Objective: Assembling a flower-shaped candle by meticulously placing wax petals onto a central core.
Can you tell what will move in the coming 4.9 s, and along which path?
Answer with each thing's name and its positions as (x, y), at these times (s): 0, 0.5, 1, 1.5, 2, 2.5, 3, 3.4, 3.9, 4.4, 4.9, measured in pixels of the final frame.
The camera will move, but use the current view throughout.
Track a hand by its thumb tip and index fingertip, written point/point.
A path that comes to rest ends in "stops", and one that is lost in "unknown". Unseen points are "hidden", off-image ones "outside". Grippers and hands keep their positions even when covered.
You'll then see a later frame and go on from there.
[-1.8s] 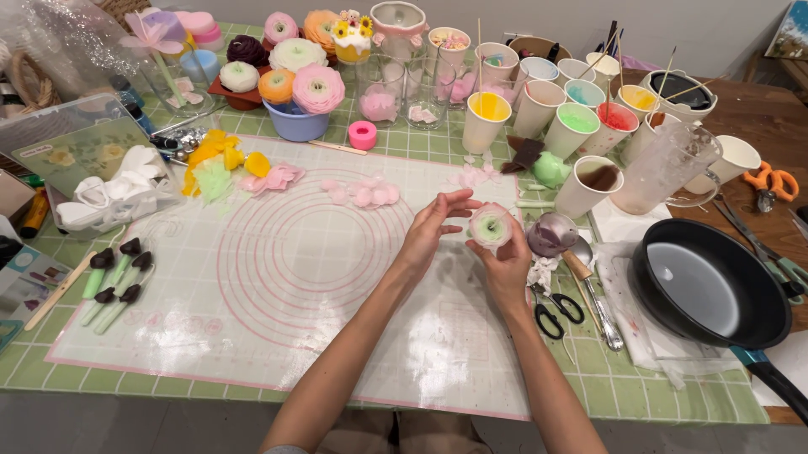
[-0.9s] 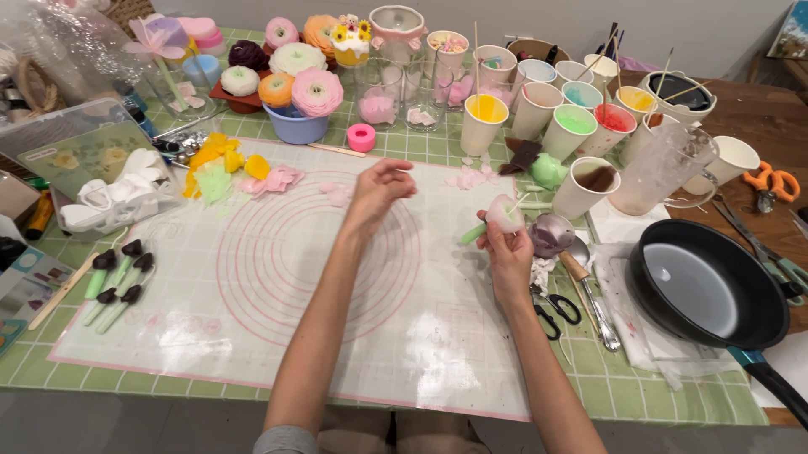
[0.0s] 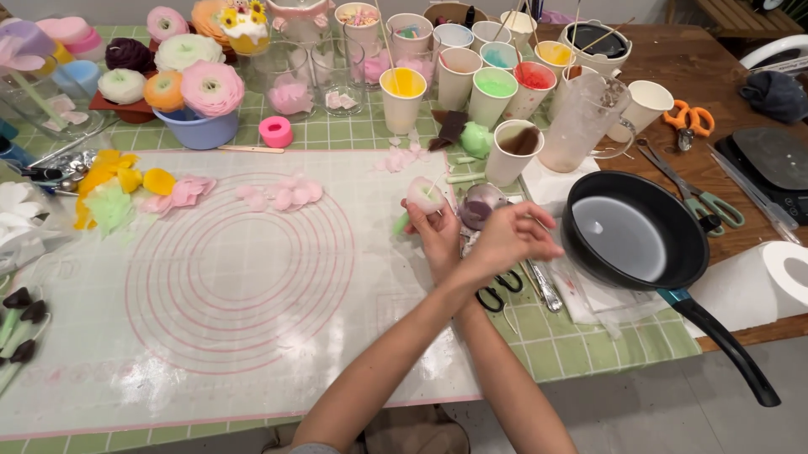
pale pink wax petal: hidden hidden hidden hidden hidden hidden hidden hidden hidden (462, 138) (538, 186)
left hand: (558, 249)/(553, 225) (547, 276)/(553, 260) (556, 283)/(543, 260) (538, 269)/(549, 246) (540, 257)/(542, 239) (529, 261)/(557, 241) (550, 259)/(549, 254) (337, 156)/(339, 144) (310, 176)/(309, 173) (452, 139)/(457, 126) (599, 207)/(607, 211)

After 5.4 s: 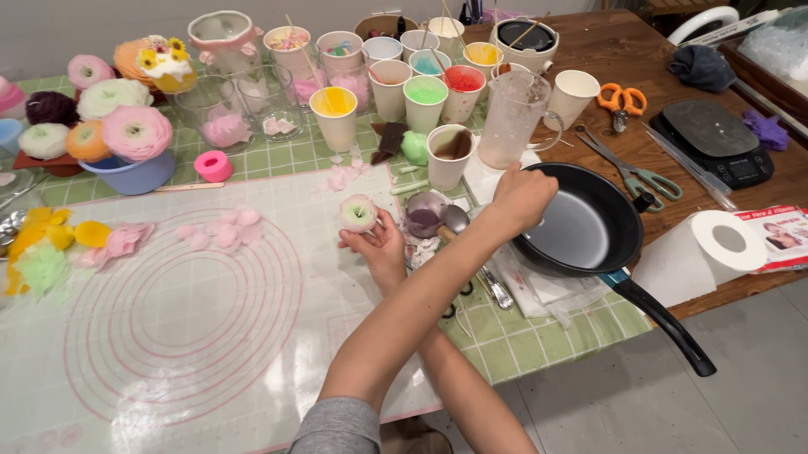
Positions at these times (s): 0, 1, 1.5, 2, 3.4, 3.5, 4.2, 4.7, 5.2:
pink and green wax flower candle: (359, 213) (348, 232) (345, 237) (346, 239) (349, 232) (352, 231) (358, 229) stops
pale pink wax petal: (540, 222) (327, 212) (328, 223) (326, 225) hidden hidden hidden hidden hidden
left hand: (531, 204)/(538, 203) (317, 207)/(318, 202) (323, 220)/(326, 214) (315, 216)/(321, 212) (293, 213)/(317, 206) (293, 214)/(317, 207) (295, 221)/(311, 207) (301, 226)/(320, 210) (301, 228)/(322, 208)
right hand: (345, 235)/(358, 209) (330, 257)/(340, 216) (328, 264)/(337, 224) (327, 264)/(338, 227) (331, 255)/(343, 222) (333, 254)/(344, 223) (338, 248)/(348, 221) (339, 247)/(355, 219) (337, 247)/(357, 219)

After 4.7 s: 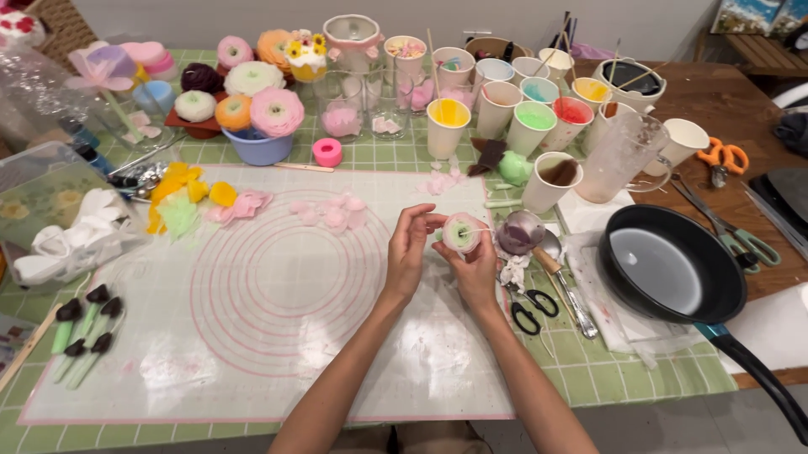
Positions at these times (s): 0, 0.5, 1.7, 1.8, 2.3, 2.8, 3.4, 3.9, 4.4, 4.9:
pale pink wax petal: hidden hidden hidden hidden hidden (348, 206) hidden hidden hidden (475, 186)
left hand: (422, 219)/(435, 207) (419, 221)/(434, 206) (417, 226)/(435, 208) (422, 231)/(438, 211) (340, 219)/(332, 213) (346, 196)/(343, 196) (641, 233)/(643, 234) (634, 250)/(642, 252) (636, 247)/(640, 247) (475, 174)/(474, 168)
right hand: (439, 245)/(457, 221) (436, 244)/(459, 222) (447, 240)/(469, 220) (450, 238)/(474, 217) (439, 246)/(447, 224) (441, 245)/(447, 226) (442, 246)/(452, 220) (447, 245)/(452, 225) (447, 245)/(452, 224) (448, 251)/(474, 219)

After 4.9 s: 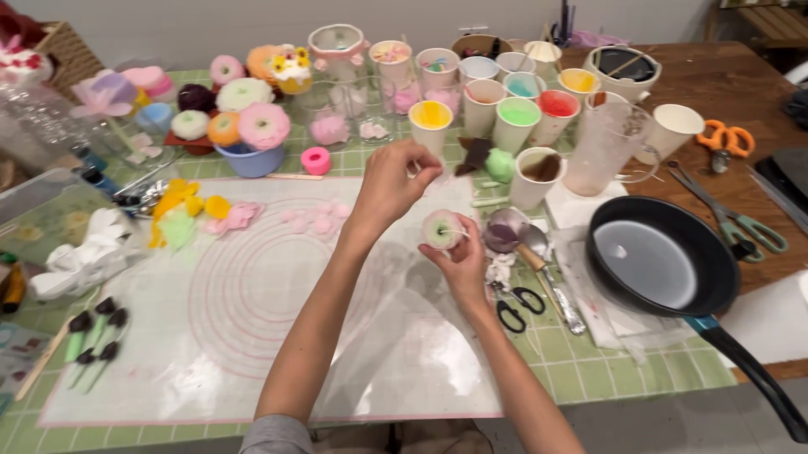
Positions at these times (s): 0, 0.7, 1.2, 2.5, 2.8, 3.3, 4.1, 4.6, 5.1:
pale pink wax petal: (438, 183) (424, 219) (424, 220) (422, 222) hidden hidden hidden hidden hidden
left hand: (437, 171)/(435, 165) (419, 216)/(421, 211) (419, 213)/(422, 211) (395, 211)/(415, 212) (395, 213)/(414, 217) (402, 217)/(425, 222) (398, 216)/(424, 224) (395, 214)/(425, 223) (403, 226)/(423, 224)
right hand: (423, 249)/(448, 215) (412, 258)/(425, 220) (412, 258)/(425, 225) (417, 255)/(428, 223) (415, 257)/(427, 221) (414, 256)/(428, 218) (413, 255)/(428, 217) (412, 256)/(429, 217) (422, 244)/(435, 219)

